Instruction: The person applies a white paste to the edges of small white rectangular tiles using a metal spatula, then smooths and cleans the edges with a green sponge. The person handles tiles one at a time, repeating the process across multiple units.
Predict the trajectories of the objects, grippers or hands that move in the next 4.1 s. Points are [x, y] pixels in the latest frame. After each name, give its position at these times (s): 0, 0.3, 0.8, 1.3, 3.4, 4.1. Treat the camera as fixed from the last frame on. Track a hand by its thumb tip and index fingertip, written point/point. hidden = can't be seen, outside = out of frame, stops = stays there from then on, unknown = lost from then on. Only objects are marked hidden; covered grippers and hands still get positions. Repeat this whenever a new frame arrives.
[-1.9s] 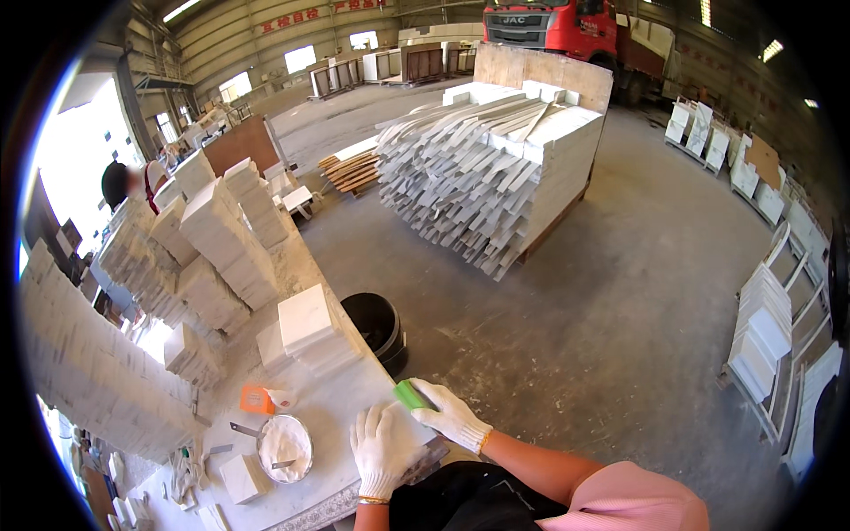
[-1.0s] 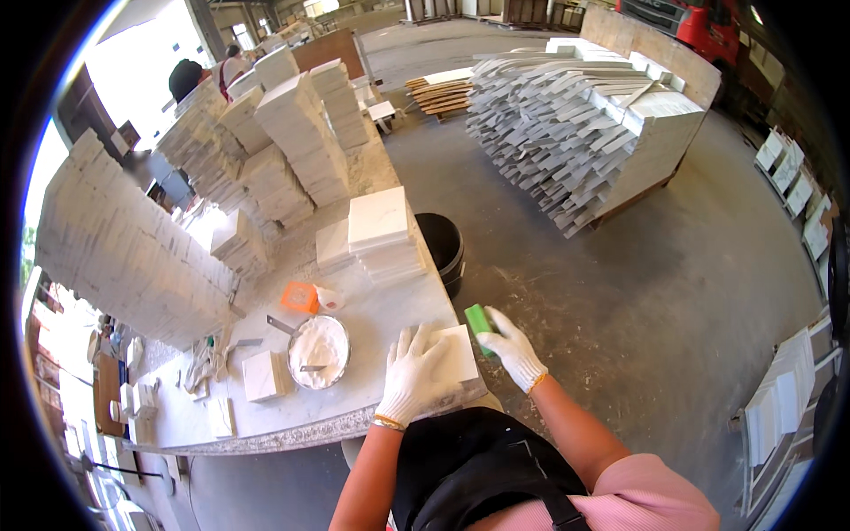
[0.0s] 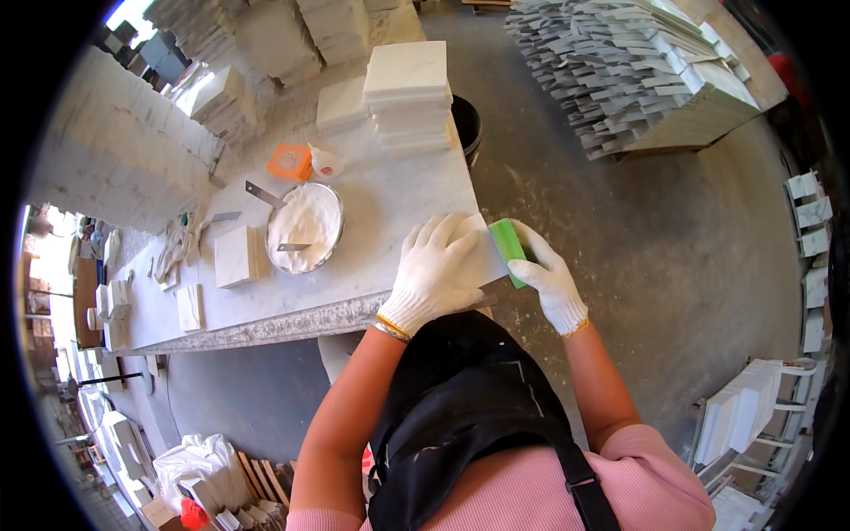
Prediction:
green sponge block: [509, 248] [512, 249] [507, 250] [505, 238] [390, 189] [390, 189]
white square tile: [475, 252] [479, 252] [476, 252] [480, 251] [438, 290] [461, 334]
left hand: [477, 290]/[475, 233] [476, 291]/[478, 235] [474, 289]/[475, 234] [476, 288]/[478, 235] [443, 322]/[429, 276] [437, 369]/[464, 321]
right hand: [518, 259]/[514, 224] [513, 265]/[513, 229] [510, 268]/[514, 228] [510, 256]/[508, 225] [431, 241]/[437, 181] [471, 347]/[461, 298]

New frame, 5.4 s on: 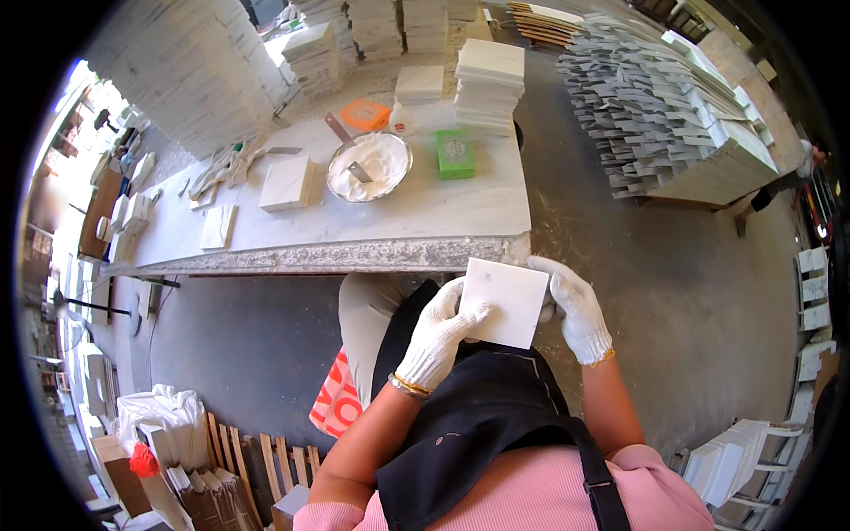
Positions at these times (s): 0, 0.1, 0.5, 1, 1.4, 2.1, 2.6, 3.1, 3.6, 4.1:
white square tile: [503, 304] [505, 304] [506, 303] [525, 273] [533, 106] [486, 49] stops
white square tile with faint veins: [284, 182] [284, 182] [284, 182] [284, 182] [284, 182] [284, 182] [296, 176] [299, 208] [388, 260] [395, 265]
left hand: [485, 304]/[482, 281] [476, 296]/[484, 283] [463, 278]/[485, 282] [475, 322]/[484, 308] [448, 304]/[460, 294] [312, 228]/[292, 214] [318, 197]/[267, 176] [334, 231]/[264, 211] [363, 268]/[370, 244] [387, 279]/[393, 258]
right hand: [551, 276]/[531, 265] [536, 296]/[522, 281] [534, 296]/[521, 281] [560, 266]/[546, 255] [572, 96]/[558, 93] [541, 36]/[542, 35] [516, 167]/[509, 147] [361, 235]/[363, 212] [415, 240]/[405, 237] [398, 212]/[402, 192]

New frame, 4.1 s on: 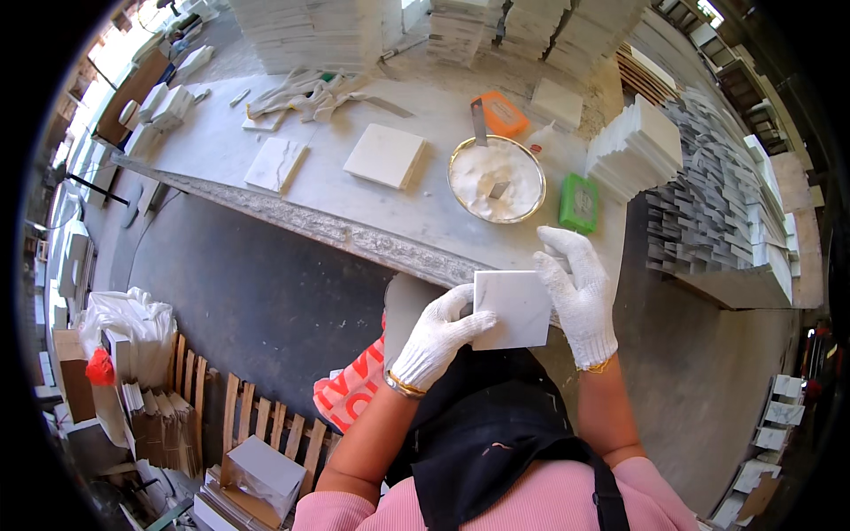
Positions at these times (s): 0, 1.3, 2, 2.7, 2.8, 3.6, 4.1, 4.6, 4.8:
white square tile with faint veins: [511, 309] [523, 304] [548, 286] [583, 104] [575, 79] [578, 108] [562, 95] stops
left hand: [494, 318]/[494, 289] [476, 285]/[502, 280] [509, 341]/[518, 314] [478, 321]/[486, 300] [474, 320]/[482, 300] [445, 306]/[457, 292] [388, 201]/[360, 172] [411, 179]/[351, 134] [407, 195]/[334, 144]
right hand: [538, 259]/[542, 235] [562, 315]/[542, 303] [584, 305]/[569, 291] [616, 125]/[601, 113] [605, 98]/[592, 91] [597, 120]/[597, 123] [574, 87]/[587, 75] [572, 196]/[568, 168] [536, 233]/[526, 207]

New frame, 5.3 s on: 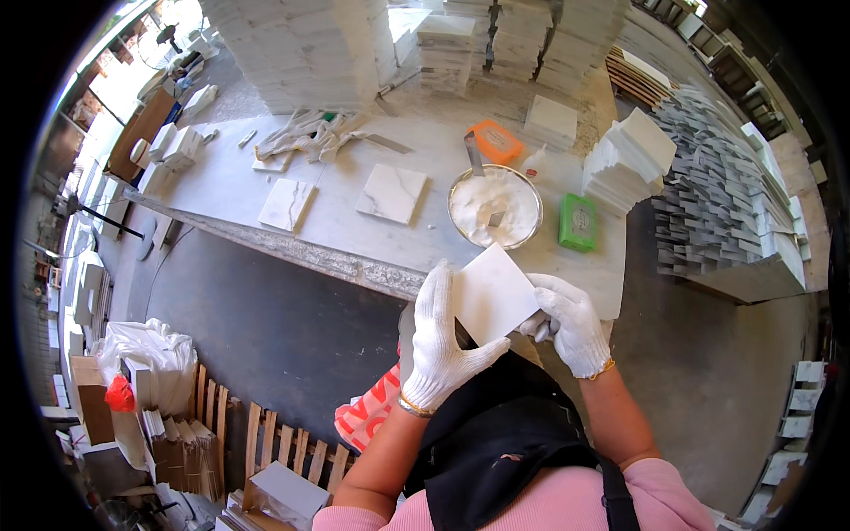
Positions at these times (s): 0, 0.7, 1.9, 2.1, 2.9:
white square tile: [493, 293] [509, 302] stops
small metal spatula: [495, 219] [495, 219] [530, 226] [520, 225] [547, 260]
left hand: [495, 340]/[442, 270] [497, 318]/[500, 303] stops
right hand: [541, 290]/[520, 281] [571, 263]/[568, 247] [554, 237]/[543, 224] [543, 233]/[534, 223] [558, 257]/[548, 252]

